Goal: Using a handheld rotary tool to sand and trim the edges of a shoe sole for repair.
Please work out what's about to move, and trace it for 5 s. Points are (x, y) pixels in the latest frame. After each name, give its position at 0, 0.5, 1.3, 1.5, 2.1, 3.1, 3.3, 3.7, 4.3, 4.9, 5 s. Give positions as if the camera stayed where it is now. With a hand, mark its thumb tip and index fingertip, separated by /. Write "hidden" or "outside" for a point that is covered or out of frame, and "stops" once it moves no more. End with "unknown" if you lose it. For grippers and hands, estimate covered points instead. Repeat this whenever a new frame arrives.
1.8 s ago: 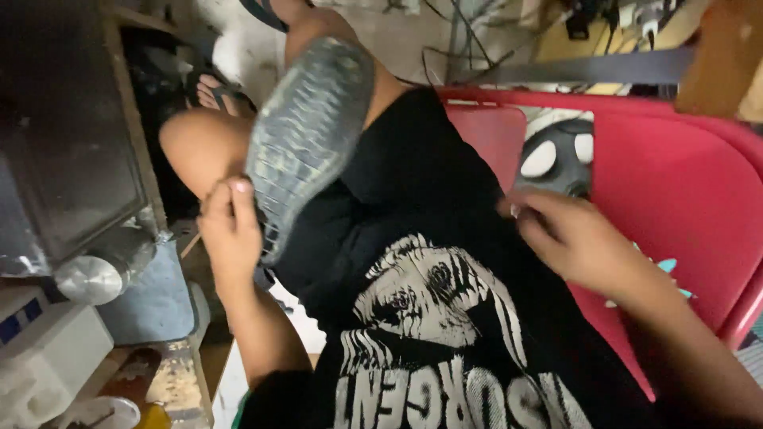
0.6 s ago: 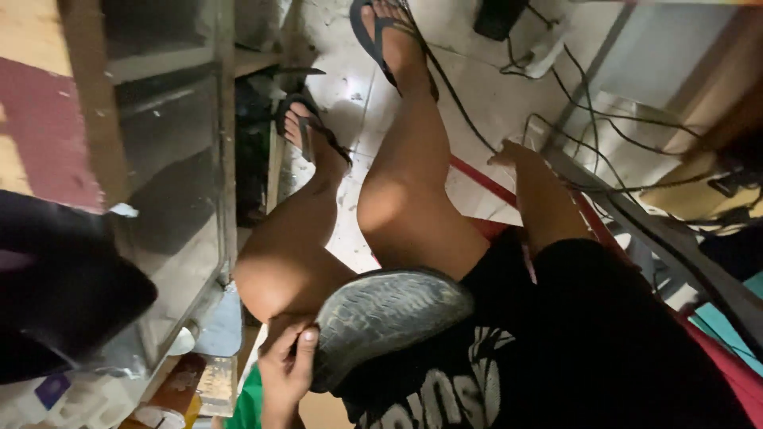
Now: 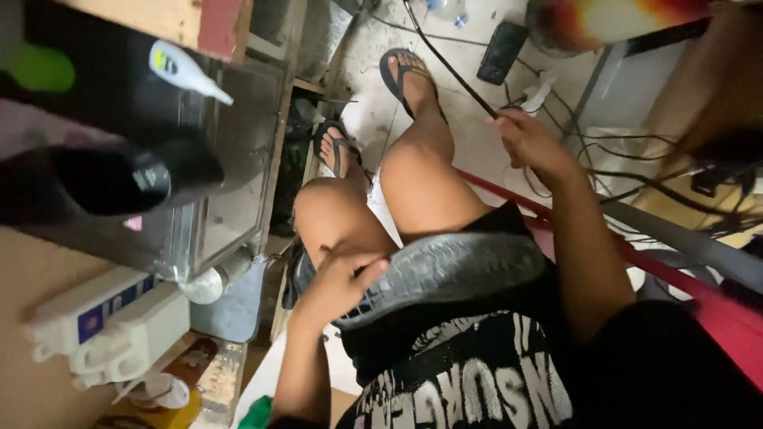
dark rubber shoe sole: (423, 272) (436, 305) (436, 305) (436, 305) (436, 305) (383, 271) (455, 245) (488, 305) (622, 306) (584, 277) (556, 245)
rotary tool with flexible shaft: (459, 79) (492, 149) (482, 43) (679, 21) (525, 304) (213, 350) (291, 298) (380, 284) (231, 428) (320, 285) (346, 285)
left hand: (385, 265)/(381, 264) (477, 105)/(458, 110) (541, 130)/(554, 140) outside outside (247, 408)/(252, 411) (341, 406)/(330, 387) (455, 379)/(424, 362) outside (317, 351)/(314, 315) (339, 345)/(337, 313)
right hand: (498, 120)/(492, 120) (527, 185)/(507, 173) (614, 182)/(554, 153) outside/(749, 201) outside (478, 306)/(457, 248) (499, 316)/(467, 263) (557, 393)/(430, 261) (736, 330)/(559, 230) (665, 298)/(534, 214) (626, 266)/(520, 195)

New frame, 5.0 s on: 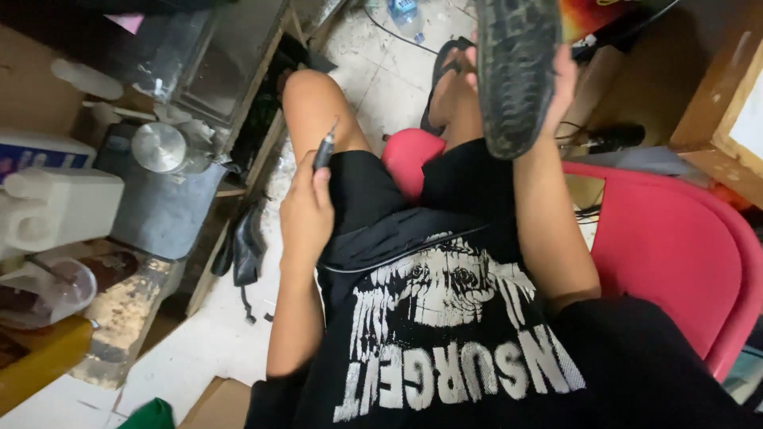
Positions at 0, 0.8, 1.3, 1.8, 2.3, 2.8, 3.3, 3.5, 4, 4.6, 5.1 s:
dark rubber shoe sole: (519, 48) (473, 100) (471, 100) (472, 96) (467, 102) (470, 91) (465, 96) (466, 90) (462, 96) (459, 97) (465, 107)
rotary tool with flexible shaft: (322, 157) (430, 140) (429, 141) (429, 139) (427, 139) (427, 139) (418, 123) (425, 134) (413, 116) (410, 113) (429, 141)
left hand: (322, 169)/(320, 150) (440, 141)/(431, 136) (441, 142)/(431, 137) (442, 140)/(430, 136) (439, 139)/(427, 135) (437, 135)/(427, 134) (431, 123)/(418, 122) (436, 130)/(424, 127) (424, 116)/(409, 112) (421, 112)/(406, 107) (442, 139)/(429, 136)
right hand: (566, 49)/(493, 23) (492, 81)/(467, 70) (479, 83)/(458, 76) (471, 80)/(455, 78) (467, 84)/(454, 81) (476, 73)/(448, 72) (477, 74)/(445, 75) (477, 74)/(446, 71) (473, 76)/(442, 77) (467, 78)/(439, 81) (473, 86)/(455, 81)

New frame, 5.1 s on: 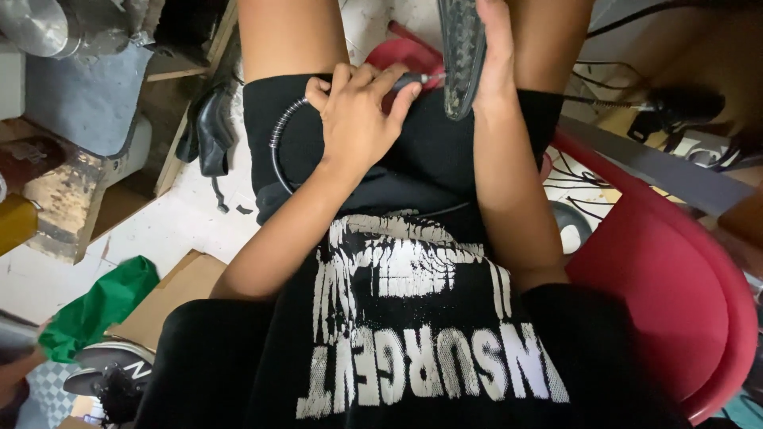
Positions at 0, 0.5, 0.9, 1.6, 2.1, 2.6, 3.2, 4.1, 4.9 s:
dark rubber shoe sole: (461, 42) (464, 49) (466, 48) (456, 43) (457, 38) (460, 38) (458, 33) (455, 25) (454, 19)
rotary tool with flexible shaft: (401, 82) (403, 97) (400, 59) (377, 11) (383, 9) (383, 11) stops
left hand: (416, 85)/(405, 71) (418, 102)/(409, 85) (412, 62)/(401, 49) (393, 14)/(380, 1) (393, 12)/outside (395, 16)/outside (390, 14)/outside (393, 16)/(377, 4) (390, 9)/outside
right hand: (485, 5)/outside (482, 4)/outside (489, 2)/outside (483, 12)/(460, 1) outside outside outside outside (478, 2)/outside

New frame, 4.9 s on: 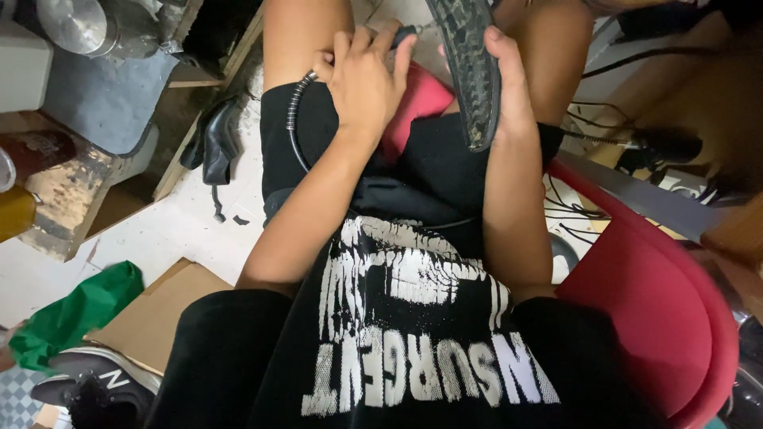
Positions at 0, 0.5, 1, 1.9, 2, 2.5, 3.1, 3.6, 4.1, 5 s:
rotary tool with flexible shaft: (398, 37) (372, 14) (385, 21) (366, 8) (365, 9) (368, 7) (367, 7) (390, 32) (393, 36) (385, 19)
left hand: (410, 37)/(397, 24) (386, 13)/(371, 5) (398, 26)/(382, 12) (379, 7)/outside (378, 6)/outside (380, 7)/outside (379, 6)/(368, 1) (401, 33)/(388, 20) (405, 37)/(391, 23) (398, 23)/(385, 9)
right hand: (491, 37)/(460, 28) (486, 46)/(456, 38) (497, 37)/(459, 32) (493, 52)/(455, 40) (493, 51)/(455, 39) (488, 56)/(461, 30) (490, 59)/(458, 34) (490, 49)/(464, 33) (491, 42)/(451, 38) (495, 45)/(457, 36)

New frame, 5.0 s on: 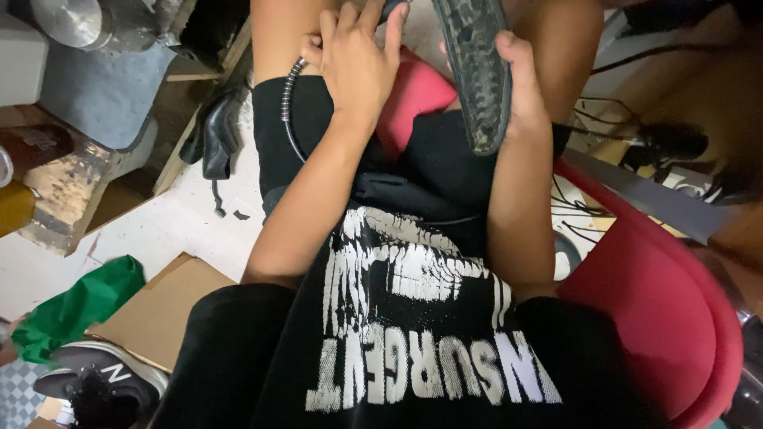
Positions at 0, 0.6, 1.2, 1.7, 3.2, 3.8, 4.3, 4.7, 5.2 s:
rotary tool with flexible shaft: (387, 10) (355, 7) outside outside outside outside outside outside (373, 5)
left hand: (400, 14)/outside outside outside outside (378, 4)/outside outside outside outside (385, 9)/outside
right hand: (500, 37)/(461, 28) (493, 61)/(456, 36) (489, 67)/(462, 21) (492, 70)/(466, 25) (501, 68)/(464, 39) (505, 71)/(464, 37) (508, 74)/(465, 44) (506, 73)/(466, 40) (505, 62)/(461, 42)

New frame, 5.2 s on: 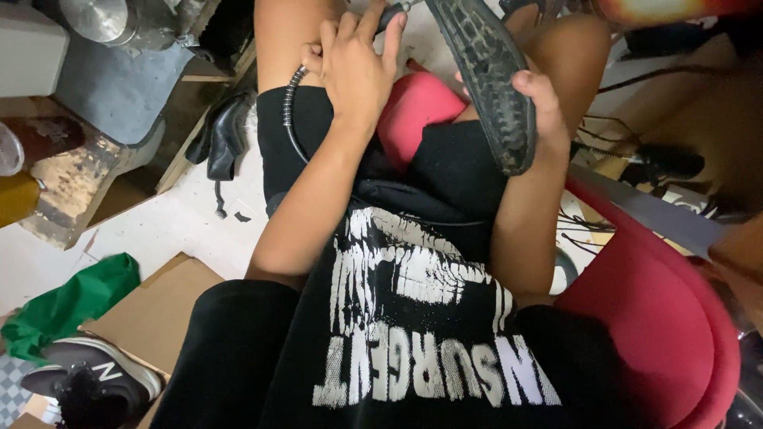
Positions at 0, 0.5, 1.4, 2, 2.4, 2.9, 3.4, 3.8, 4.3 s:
dark rubber shoe sole: (485, 62) (502, 54) (503, 54) (509, 55) (512, 51) (506, 50) (505, 53) (504, 53) (496, 55)
rotary tool with flexible shaft: (389, 17) (425, 80) (407, 29) (418, 60) (422, 71) (388, 9) (389, 12) (397, 28) (380, 11)
left hand: (400, 21)/(383, 4) (441, 83)/(430, 70) (420, 39)/(413, 21) (432, 64)/(425, 50) (434, 72)/(428, 60) (401, 17)/outside (400, 18)/outside (407, 34)/(398, 15) (392, 20)/(384, 4)
right hand: (515, 76)/(472, 55) (527, 45)/(483, 39) (530, 43)/(485, 34) (537, 39)/(489, 29) (541, 38)/(492, 27) (536, 55)/(488, 39) (536, 57)/(485, 40) (533, 60)/(483, 41) (529, 61)/(476, 41)

